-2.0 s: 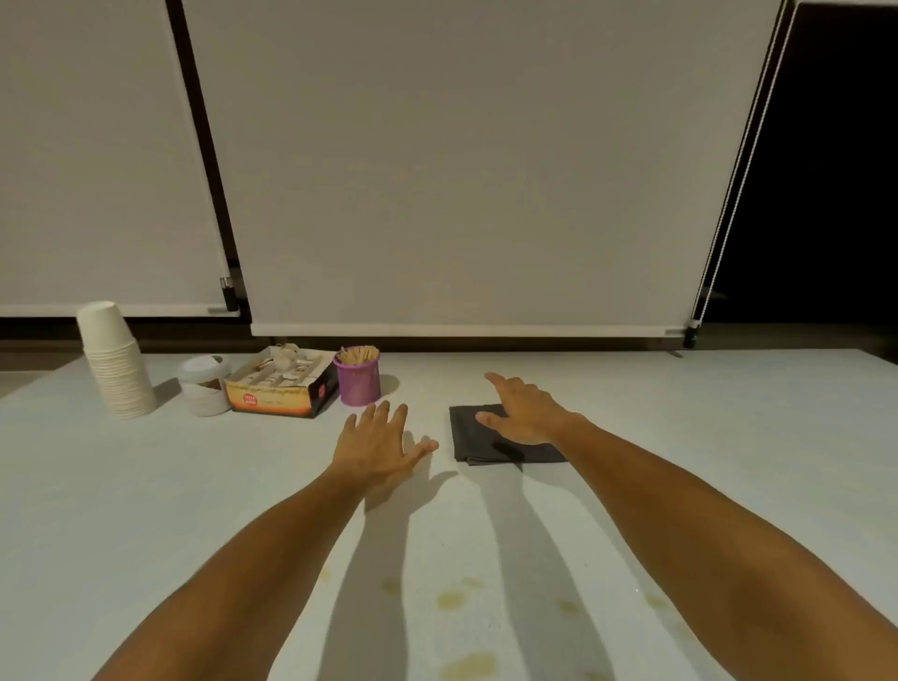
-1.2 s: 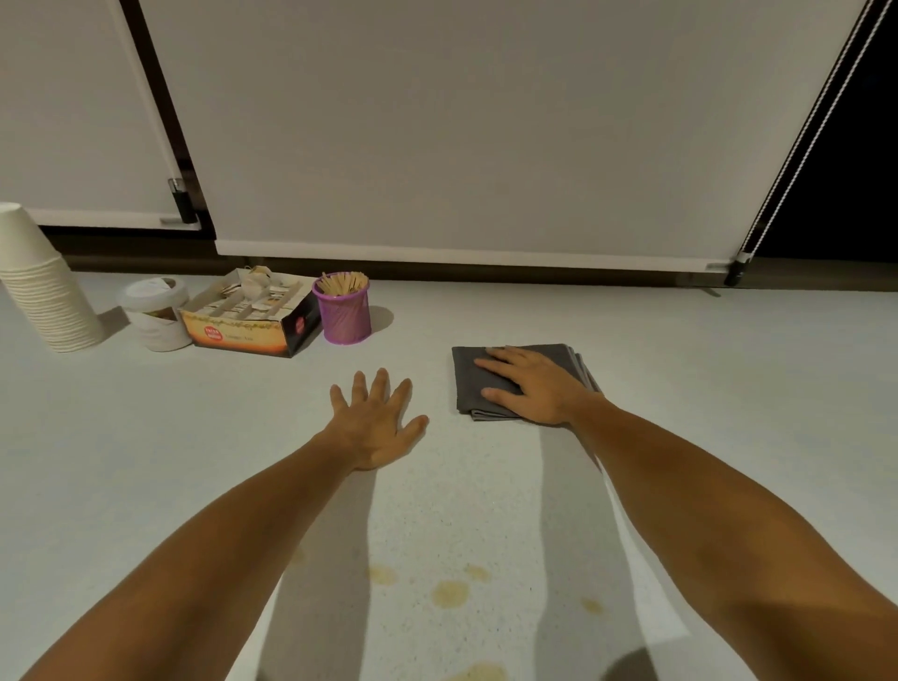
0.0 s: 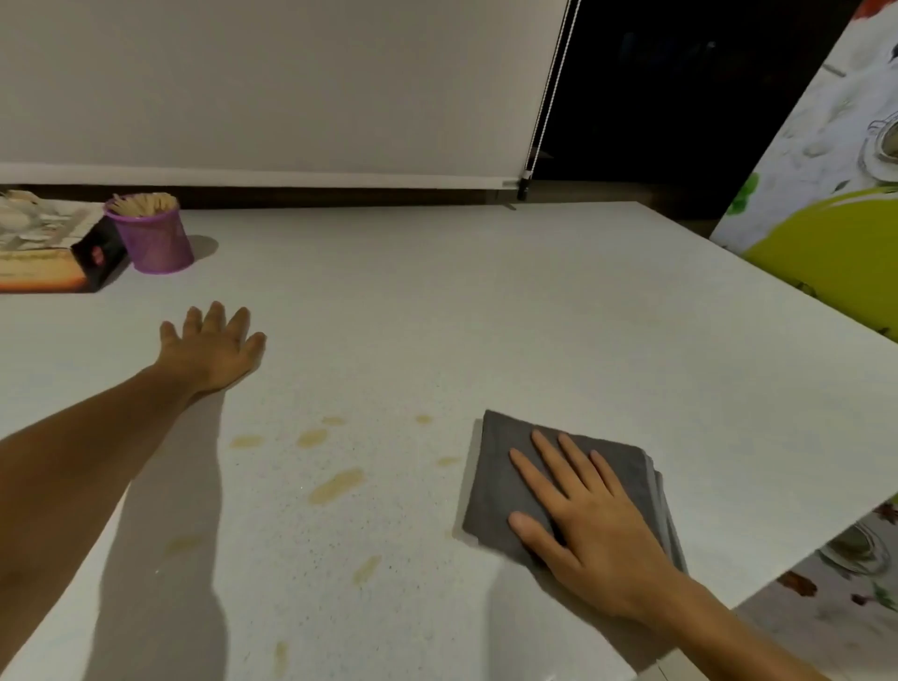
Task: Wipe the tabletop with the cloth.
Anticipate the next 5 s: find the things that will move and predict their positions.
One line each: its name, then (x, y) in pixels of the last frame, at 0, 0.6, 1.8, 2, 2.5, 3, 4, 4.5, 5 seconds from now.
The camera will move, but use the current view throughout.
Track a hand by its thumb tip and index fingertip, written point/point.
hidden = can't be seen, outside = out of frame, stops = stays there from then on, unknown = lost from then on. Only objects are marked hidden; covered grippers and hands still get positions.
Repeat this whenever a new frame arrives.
dark gray cloth: (567, 494) (461, 428) (360, 380) (399, 451) (470, 550) (258, 393) (163, 433) (383, 644) (104, 638)
left hand: (259, 338)/(243, 311) (258, 336)/(239, 308) (245, 339)/(232, 313) (210, 354)/(202, 327) (71, 395)/(63, 365) (65, 391)/(59, 357) outside outside outside
right hand: (518, 517)/(514, 448) (409, 445)/(404, 394) (311, 398)/(308, 358) (347, 483)/(330, 428) (432, 648)/(376, 570) (210, 426)/(202, 379) (96, 474)/(111, 412) outside/(276, 662) outside

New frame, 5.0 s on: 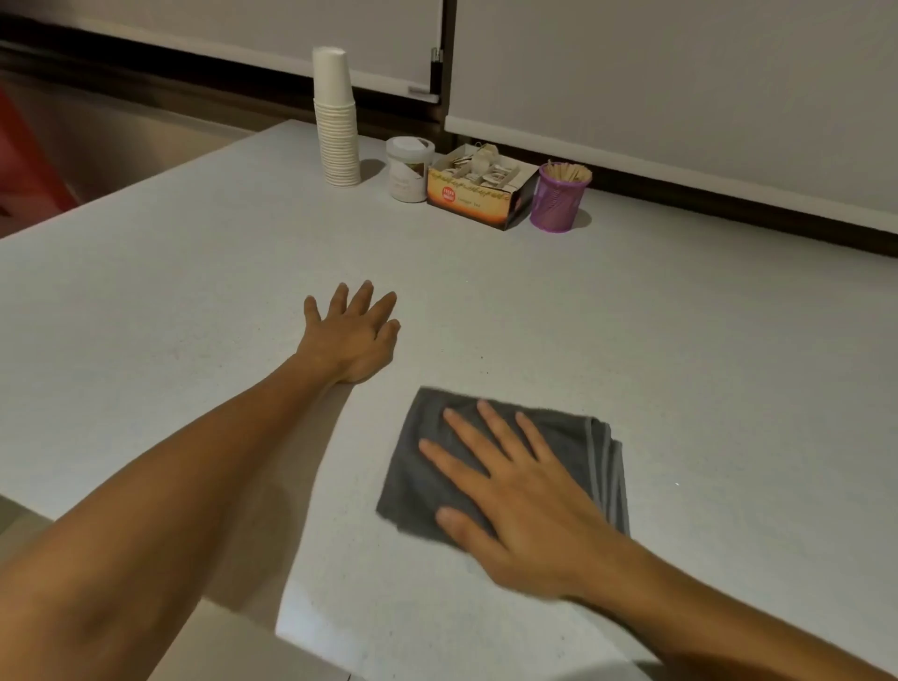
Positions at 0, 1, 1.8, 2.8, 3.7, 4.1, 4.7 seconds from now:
dark gray cloth: (504, 477) (465, 293) (681, 636) (598, 279) (885, 463) outside (761, 503)
left hand: (392, 320)/(388, 291) (386, 317)/(380, 289) (483, 352)/(465, 329) (512, 333)/(504, 297) (501, 348)/(494, 311) (507, 362)/(496, 326) (520, 362)/(502, 321)
right hand: (441, 507)/(428, 434) (424, 299)/(427, 274) (625, 680)/(591, 580) (552, 260)/(577, 251) (811, 433)/(835, 411) outside/(856, 605) (681, 472)/(676, 418)

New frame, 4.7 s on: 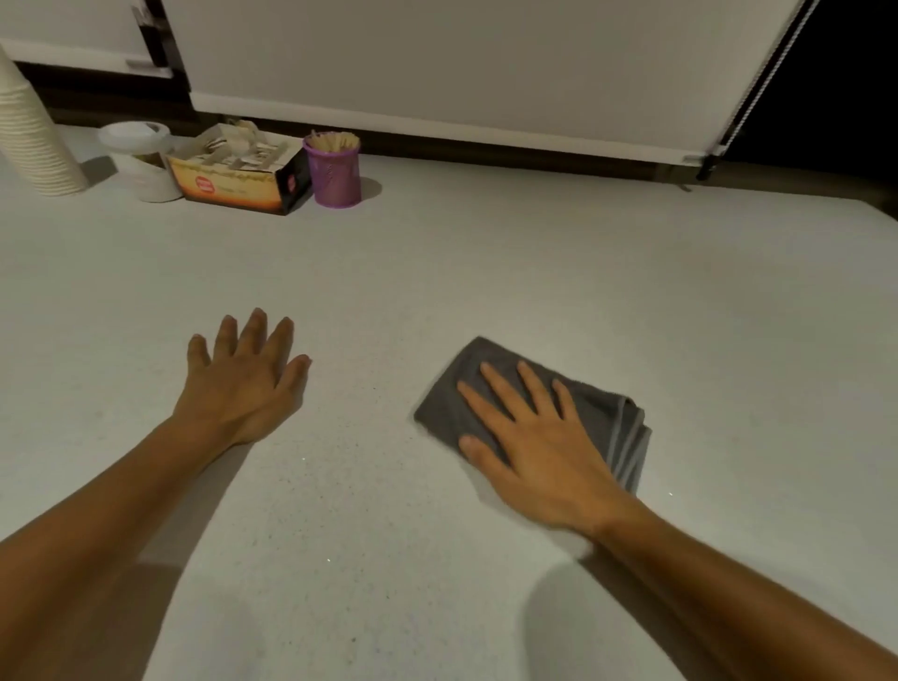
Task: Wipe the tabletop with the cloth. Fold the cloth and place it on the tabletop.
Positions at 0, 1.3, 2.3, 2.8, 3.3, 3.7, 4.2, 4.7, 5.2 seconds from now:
dark gray cloth: (533, 424) (438, 467) (218, 494) (173, 268) (153, 328) (185, 551) (432, 563) (571, 476) (570, 475)
left hand: (300, 357)/(282, 317) (284, 372)/(271, 334) (40, 350)/(44, 316) (32, 337)/(34, 305) (26, 361)/(21, 335) (10, 418)/(21, 413) (275, 359)/(269, 339) (479, 391)/(454, 388) (539, 407)/(526, 401)
right hand: (462, 421)/(460, 369) (382, 511)/(356, 445) (138, 573)/(102, 497) (91, 282)/(113, 251) (73, 366)/(74, 323) (91, 652)/(66, 559) (385, 635)/(352, 538) (530, 510)/(503, 443) (596, 461)/(600, 390)

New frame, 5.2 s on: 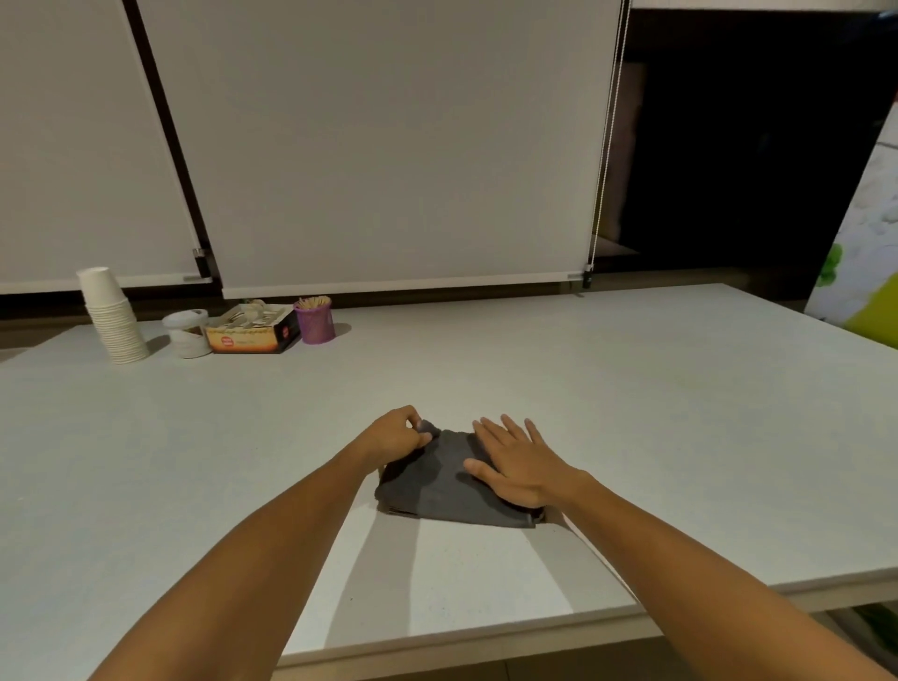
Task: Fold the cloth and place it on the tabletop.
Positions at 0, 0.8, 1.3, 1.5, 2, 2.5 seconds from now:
dark gray cloth: (460, 477) (464, 405) (452, 304) (447, 309) (451, 340) (454, 336)
left hand: (429, 430)/(423, 429) (479, 329)/(486, 320) (438, 273)/(429, 227) (411, 306)/(402, 256) (428, 338)/(417, 306) (419, 333)/(418, 322)
right hand: (469, 459)/(479, 420) (484, 389)/(497, 392) (480, 334)/(478, 333) (483, 320)/(488, 313) (486, 337)/(491, 330) (488, 332)/(497, 329)

